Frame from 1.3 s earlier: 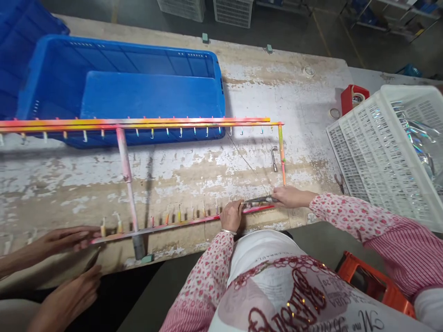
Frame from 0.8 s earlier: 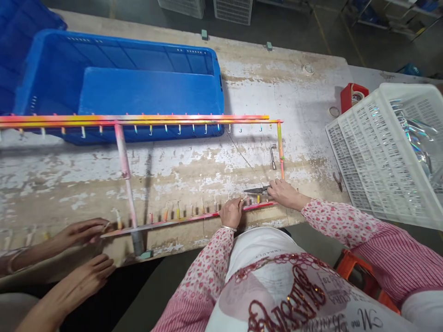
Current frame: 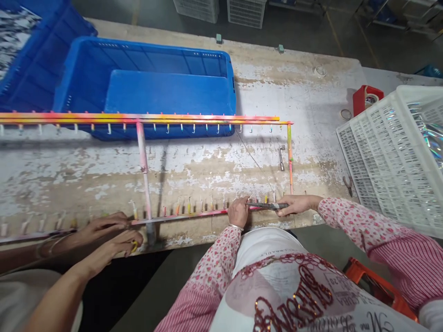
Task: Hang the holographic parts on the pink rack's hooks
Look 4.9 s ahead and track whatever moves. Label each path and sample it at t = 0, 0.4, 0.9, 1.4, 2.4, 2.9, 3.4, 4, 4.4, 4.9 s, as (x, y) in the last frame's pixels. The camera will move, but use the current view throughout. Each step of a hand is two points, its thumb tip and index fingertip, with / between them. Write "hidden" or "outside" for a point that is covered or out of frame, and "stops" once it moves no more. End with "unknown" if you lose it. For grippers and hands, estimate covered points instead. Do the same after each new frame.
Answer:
dark needle-nose pliers: (271, 207) (258, 190) (246, 188) (248, 207) (224, 191) (228, 195) (223, 191) (228, 176) (225, 181) (202, 192)
left hand: (248, 201)/(248, 197) (226, 204)/(222, 201) (227, 203)/(227, 201) (227, 207)/(229, 203) (205, 206)/(204, 205) (205, 207)/(206, 205) (206, 206)/(207, 205) (205, 207)/(206, 206) (189, 209)/(187, 206) (180, 208)/(182, 206)
right hand: (275, 212)/(280, 212) (267, 198)/(269, 196) (255, 187)/(256, 187) (255, 210)/(261, 209) (236, 190)/(238, 190) (236, 197)/(240, 196) (233, 190)/(235, 190) (234, 184)/(238, 181) (236, 186)/(236, 186) (213, 190)/(216, 190)

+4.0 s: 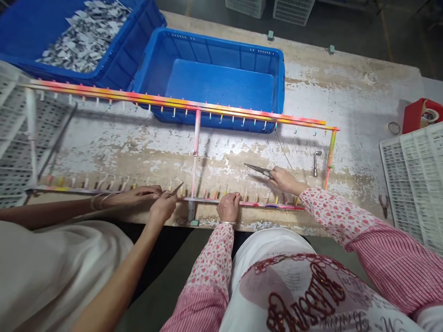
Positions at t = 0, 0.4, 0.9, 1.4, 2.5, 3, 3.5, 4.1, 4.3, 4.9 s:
dark needle-nose pliers: (264, 172) (260, 175) (240, 181) (238, 183) (235, 183) (244, 167) (248, 180) (223, 182) (228, 188) (257, 171)
left hand: (239, 196)/(238, 195) (225, 194)/(223, 192) (217, 192)/(217, 191) (220, 195)/(221, 193) (219, 194)/(220, 194) (218, 195)/(219, 193) (207, 193)/(202, 191) unknown
right hand: (269, 180)/(271, 178) (270, 182)/(270, 182) (251, 182)/(252, 182) (248, 183)/(250, 184) (246, 182)/(248, 183) (246, 176)/(250, 174) (254, 188)/(257, 186) (233, 181)/(235, 182) (235, 191)/(238, 191) (266, 179)/(267, 178)

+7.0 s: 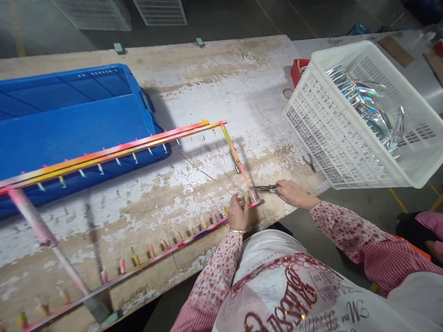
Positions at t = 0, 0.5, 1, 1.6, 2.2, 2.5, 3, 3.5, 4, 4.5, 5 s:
dark needle-nose pliers: (267, 188) (265, 185) (271, 190) (266, 185) (266, 194) (251, 189) (238, 193) (242, 185) (264, 169) (271, 172) (271, 173)
left hand: (247, 202)/(238, 194) (247, 199)/(247, 198) (251, 200)/(251, 199) (248, 200)/(248, 201) (249, 200)/(249, 200) (231, 210)/(225, 205) (230, 209)/(229, 206) (228, 211)/(227, 209) (223, 217)/(220, 211) (241, 236)/(242, 228) (242, 242)/(244, 235)
right hand: (278, 195)/(278, 193) (278, 185)/(279, 186) (283, 192)/(285, 192) (278, 187)/(280, 186) (274, 199)/(278, 198) (262, 194)/(265, 191) (251, 188)/(253, 188) (251, 193)/(255, 193) (268, 177)/(269, 177) (279, 185)/(279, 182) (272, 229)/(271, 230)

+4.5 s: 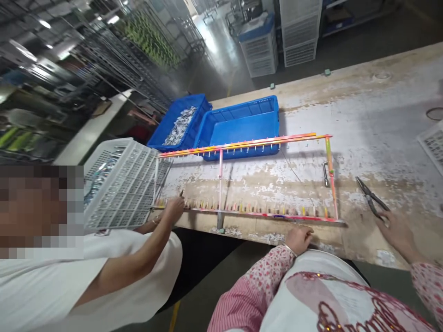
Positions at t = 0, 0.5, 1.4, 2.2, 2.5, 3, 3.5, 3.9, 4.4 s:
dark needle-nose pliers: (370, 197) (369, 198) (371, 198) (377, 203) (361, 212) (323, 214) (316, 206) (312, 207) (315, 204)
left hand: (311, 239)/(313, 233) (310, 244)/(312, 241) (301, 234)/(305, 232) (286, 216)/(285, 213) (288, 208)/(288, 205) (298, 208)/(299, 206) stops
right hand: (376, 217)/(377, 215) (348, 259)/(346, 260) (376, 219)/(381, 213) (377, 203)/(376, 212) (355, 228)/(351, 226) (334, 232)/(330, 225) (333, 214)/(335, 216) (321, 223)/(323, 224) (332, 215)/(333, 217)

